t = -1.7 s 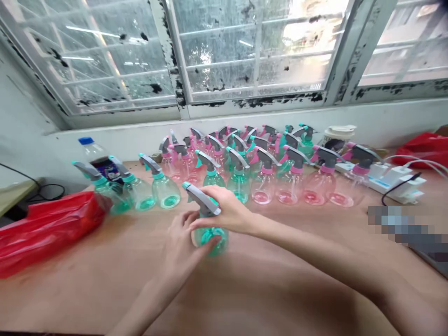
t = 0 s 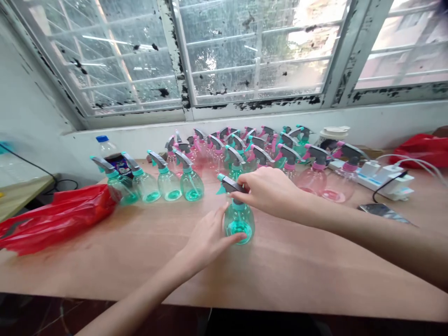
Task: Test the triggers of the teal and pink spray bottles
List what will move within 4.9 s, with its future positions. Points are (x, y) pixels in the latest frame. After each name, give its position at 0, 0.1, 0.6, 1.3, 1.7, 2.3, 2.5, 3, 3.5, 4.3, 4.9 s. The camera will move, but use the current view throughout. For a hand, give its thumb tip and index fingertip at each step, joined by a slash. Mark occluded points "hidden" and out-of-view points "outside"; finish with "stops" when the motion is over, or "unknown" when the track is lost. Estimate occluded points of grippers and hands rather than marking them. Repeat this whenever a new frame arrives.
teal spray bottle: (239, 217) (250, 221) (288, 222) (276, 210) stops
left hand: (246, 234)/(235, 203) (257, 240)/(247, 210) (295, 243)/(284, 209) (257, 250)/(253, 207) (255, 244)/(252, 213) (255, 242)/(254, 214) (256, 242)/(254, 214) (254, 232)/(252, 214) stops
right hand: (233, 194)/(248, 198) (243, 207)/(255, 203) (277, 200)/(277, 185) (263, 189)/(270, 191) (260, 189)/(258, 183) (260, 192)/(255, 181) (261, 191)/(255, 180) (264, 190)/(256, 179) (263, 192)/(264, 189) (263, 191)/(255, 179) (265, 192)/(255, 180)

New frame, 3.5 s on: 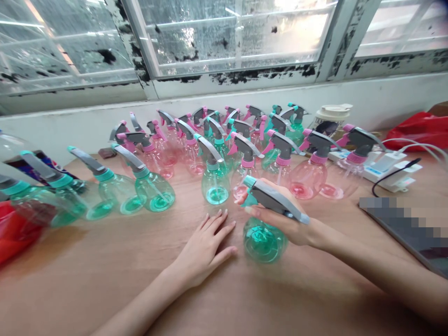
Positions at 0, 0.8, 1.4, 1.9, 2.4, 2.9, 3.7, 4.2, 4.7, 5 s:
right hand: (248, 212)/(250, 207) (249, 210)/(236, 191) (250, 211)/(236, 194) (249, 211)/(248, 208) (250, 213)/(237, 191) (255, 212)/(238, 194) (248, 209)/(244, 199) (248, 210)/(242, 198) (249, 209)/(242, 197) (249, 209)/(255, 212)

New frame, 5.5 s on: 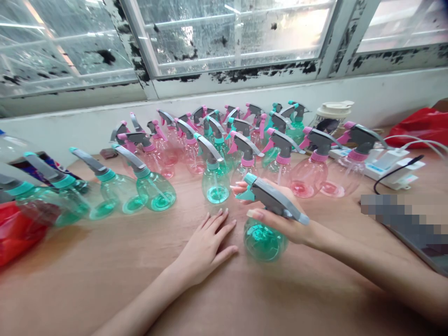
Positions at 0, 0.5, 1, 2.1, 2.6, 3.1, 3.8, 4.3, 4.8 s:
teal spray bottle: (265, 229) (263, 230) (233, 225) (183, 186) stops
teal spray bottle: (216, 180) (216, 180) (216, 180) (216, 180) (216, 180) (214, 179) (232, 240) (292, 273) (280, 244)
left hand: (237, 249)/(236, 222) (238, 251)/(236, 224) (202, 264)/(204, 236) (159, 282)/(164, 252) (169, 268)/(173, 242) (190, 225)/(190, 208) (232, 274)/(221, 221) (298, 321)/(280, 242) (246, 274)/(242, 226)
right hand: (248, 215)/(242, 191) (246, 230)/(244, 196) (228, 238)/(241, 216) (172, 190)/(188, 170) (216, 176)/(225, 166) (206, 178)/(216, 166) (227, 262)/(234, 233) (276, 265)/(269, 234) (260, 218)/(265, 218)

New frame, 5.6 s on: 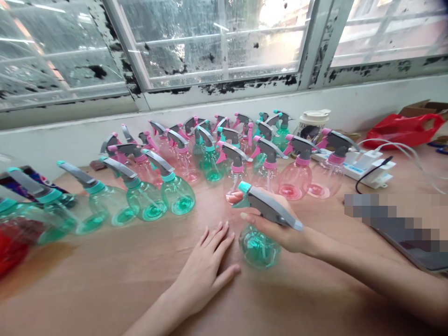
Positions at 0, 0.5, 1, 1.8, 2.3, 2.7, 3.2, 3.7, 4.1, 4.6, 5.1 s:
teal spray bottle: (260, 236) (252, 233) (249, 235) (255, 232) (253, 233) (252, 234) (251, 235) (253, 234) stops
right hand: (245, 218)/(235, 199) (245, 220)/(236, 203) (242, 216)/(252, 216) (246, 221)/(237, 197) (246, 220)/(235, 204) (242, 224)/(245, 215) (245, 223)/(236, 202) (246, 222)/(234, 197) (247, 222)/(235, 195) (245, 220)/(249, 221) (245, 221)/(237, 206)

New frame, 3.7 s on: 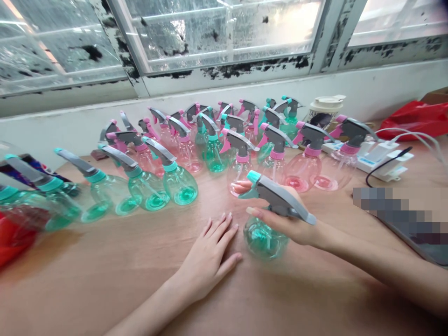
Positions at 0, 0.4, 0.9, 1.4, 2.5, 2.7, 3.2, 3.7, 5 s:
teal spray bottle: (266, 228) (266, 227) (267, 228) (267, 227) (267, 227) (267, 227) (269, 225) (270, 227) (209, 179)
left hand: (241, 257)/(238, 226) (241, 257)/(238, 227) (240, 257)/(238, 227) (241, 256)/(238, 227) (240, 257)/(238, 226) (241, 256)/(238, 226) (240, 256)/(239, 227) (241, 257)/(238, 227) (189, 281)/(192, 248)
right hand: (250, 213)/(239, 187) (252, 213)/(240, 185) (249, 211)/(254, 212) (250, 212)/(242, 197) (250, 209)/(247, 203) (249, 209)/(259, 209) (253, 218)/(239, 193) (258, 242)/(248, 180) (204, 184)/(213, 163)

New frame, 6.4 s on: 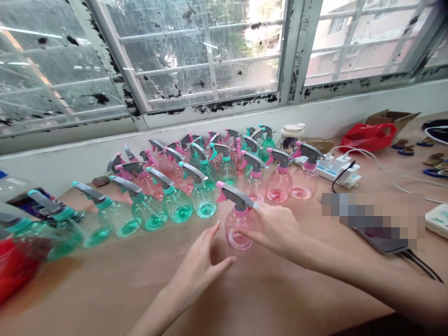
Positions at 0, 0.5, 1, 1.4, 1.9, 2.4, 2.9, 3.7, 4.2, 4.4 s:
pink spray bottle: (241, 223) (276, 253) (270, 237) (262, 229) (260, 227) (259, 226) (259, 228) stops
left hand: (231, 257)/(222, 223) (282, 286)/(269, 238) (248, 274)/(237, 231) (240, 269)/(233, 232) stops
right hand: (235, 228)/(244, 211) (260, 258)/(243, 211) (254, 217)/(248, 210) (244, 215)/(250, 218) (247, 217)/(238, 206) stops

